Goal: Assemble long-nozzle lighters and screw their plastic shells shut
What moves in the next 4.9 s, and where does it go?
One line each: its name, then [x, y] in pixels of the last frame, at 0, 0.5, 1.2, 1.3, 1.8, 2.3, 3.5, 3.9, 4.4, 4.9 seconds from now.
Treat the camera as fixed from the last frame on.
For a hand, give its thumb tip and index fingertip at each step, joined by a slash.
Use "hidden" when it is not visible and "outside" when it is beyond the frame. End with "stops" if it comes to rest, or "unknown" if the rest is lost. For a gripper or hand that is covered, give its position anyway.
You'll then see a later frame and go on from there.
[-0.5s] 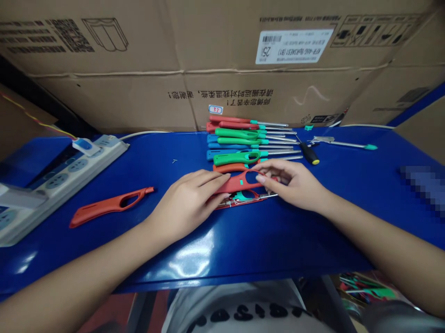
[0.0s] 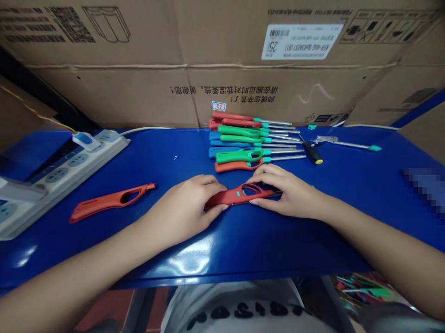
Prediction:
red long-nozzle lighter: [240, 197] [239, 197] [244, 189] [243, 192] [241, 186] [242, 189] [243, 189] [244, 196] [247, 195] [247, 197]
black and yellow screwdriver: [311, 153] [311, 153] [311, 153] [311, 153] [311, 153] [311, 153] [311, 153] [311, 153] [315, 147] [257, 154]
left hand: [224, 205]/[228, 194] [222, 206]/[226, 197] [235, 198]/[230, 193] [239, 203]/[230, 197] [237, 194]/[230, 197] [239, 187]/[236, 196] [233, 199]/[229, 198] [234, 205]/[228, 197] [232, 206]/[237, 190] [227, 207]/[238, 193]
right hand: [254, 201]/[246, 188] [251, 203]/[245, 191] [263, 192]/[257, 188] [259, 196]/[254, 192] [264, 187]/[260, 178] [262, 196]/[257, 192] [271, 183]/[264, 182] [268, 190]/[264, 191] [298, 156]/[300, 152] unknown

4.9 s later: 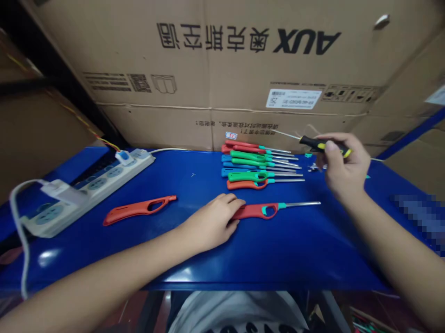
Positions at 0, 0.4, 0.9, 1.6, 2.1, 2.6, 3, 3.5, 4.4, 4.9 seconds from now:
red long-nozzle lighter: [254, 211] [251, 214] [261, 212] [265, 209] [265, 209] [265, 209] [266, 209] [266, 209] [260, 210] [260, 210]
black and yellow screwdriver: [263, 174] [212, 177] [268, 153] [279, 169] [282, 169] [286, 168] [292, 172] [288, 177] [273, 176] [273, 177]
left hand: [237, 219]/[246, 207] [240, 221]/[249, 207] [251, 224]/[252, 208] [249, 208]/[249, 204] [247, 205]/[248, 205] [248, 205]/[251, 207] [254, 215]/[255, 216] [258, 223]/[260, 223] [248, 220]/[253, 205] [248, 219]/[253, 204]

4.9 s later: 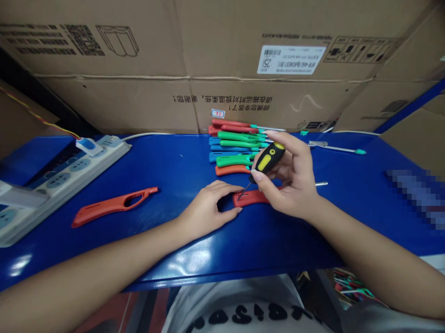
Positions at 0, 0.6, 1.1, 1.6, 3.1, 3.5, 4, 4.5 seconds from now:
black and yellow screwdriver: [266, 160] [271, 157] [276, 155] [276, 154] [257, 162] [250, 166] [257, 165] [264, 169]
left hand: [241, 208]/[246, 191] [244, 207]/[246, 197] [241, 201]/[243, 198] stops
right hand: [253, 178]/[265, 134] [259, 174]/[274, 127] [262, 168]/[281, 123] [262, 172]/[279, 123] [248, 184]/[252, 135] [249, 181]/[243, 140] [255, 174]/[248, 145] [248, 180]/[245, 145]

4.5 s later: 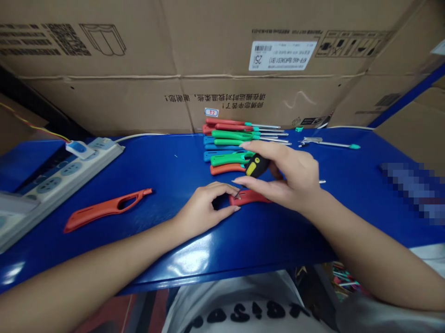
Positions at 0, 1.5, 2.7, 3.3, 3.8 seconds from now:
black and yellow screwdriver: [255, 167] [259, 165] [252, 164] [247, 161] [248, 159]
right hand: [240, 178]/[234, 144] [244, 166]/[240, 152] [246, 168]/[237, 146] [256, 156]/[233, 138] [244, 163]/[235, 139]

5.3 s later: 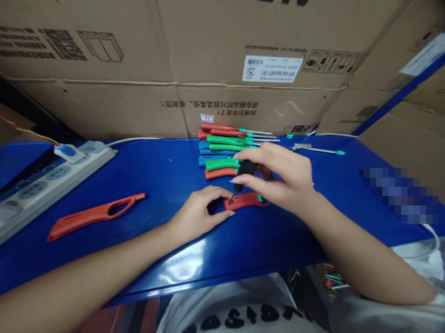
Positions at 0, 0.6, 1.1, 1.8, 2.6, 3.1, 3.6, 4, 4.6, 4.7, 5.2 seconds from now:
red long-nozzle lighter: [246, 200] [246, 200] [244, 201] [244, 200] [237, 200] [242, 180] [220, 136] [221, 130] [223, 124] [225, 124] [227, 124]
black and yellow screwdriver: [244, 172] [248, 174] [254, 176] [248, 175] hidden [320, 136] [299, 148] [297, 149] [299, 148] [300, 147] [288, 150]
left hand: [233, 212]/[234, 201] [233, 211]/[234, 200] [232, 210]/[234, 200] [232, 210]/[234, 200] [218, 212]/[230, 199] [226, 186]/[233, 176] [205, 143]/[206, 136] [206, 134]/[209, 129] [210, 126]/[213, 118] [210, 126]/[212, 113] [143, 188]/[143, 160]
right hand: [238, 181]/[230, 162] [245, 174]/[230, 161] [236, 187]/[231, 167] [239, 179]/[228, 168] [312, 118]/[317, 105] [299, 140]/[299, 137] [283, 155]/[285, 153] [280, 156]/[282, 154] [282, 153]/[283, 153] [282, 152]/[283, 152] [291, 143]/[289, 145]

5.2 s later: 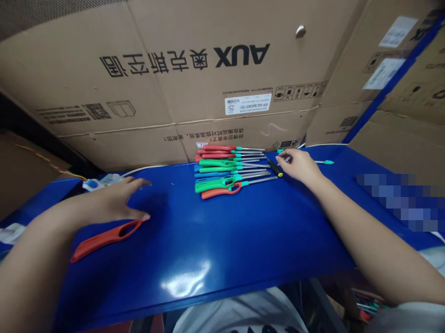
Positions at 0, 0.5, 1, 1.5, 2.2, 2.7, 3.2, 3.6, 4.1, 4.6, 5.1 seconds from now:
orange lighter shell cover half: [108, 238] [150, 226] [225, 215] [225, 201] [227, 206] [227, 206] [227, 206] [218, 197] [213, 197] stops
orange lighter shell base half: hidden hidden [227, 220] [226, 213] [233, 233] [233, 228] [222, 219] [215, 217] stops
metal nozzle with wires and teal tip: [318, 162] [318, 162] [318, 162] [318, 162] [318, 162] [304, 160] [287, 149] [247, 183] [237, 202] [243, 210] [245, 211]
left hand: [149, 211]/[151, 186] [149, 235]/[159, 228] [205, 229]/[214, 210] [216, 220]/[217, 206] [221, 225]/[223, 214] [221, 236]/[224, 228] [210, 226]/[214, 222] [206, 222]/[210, 211] [214, 219]/[219, 208] [211, 213]/[218, 210] [215, 218]/[222, 214]
right hand: [279, 159]/[278, 160] [256, 172]/[253, 172] [240, 229]/[241, 218] [245, 198]/[244, 200] [259, 178]/[256, 177] [306, 164]/[304, 162] [285, 153]/[286, 154] [253, 185]/[248, 181] [244, 207]/[239, 207] [248, 212]/[248, 213] [254, 210]/[254, 213]

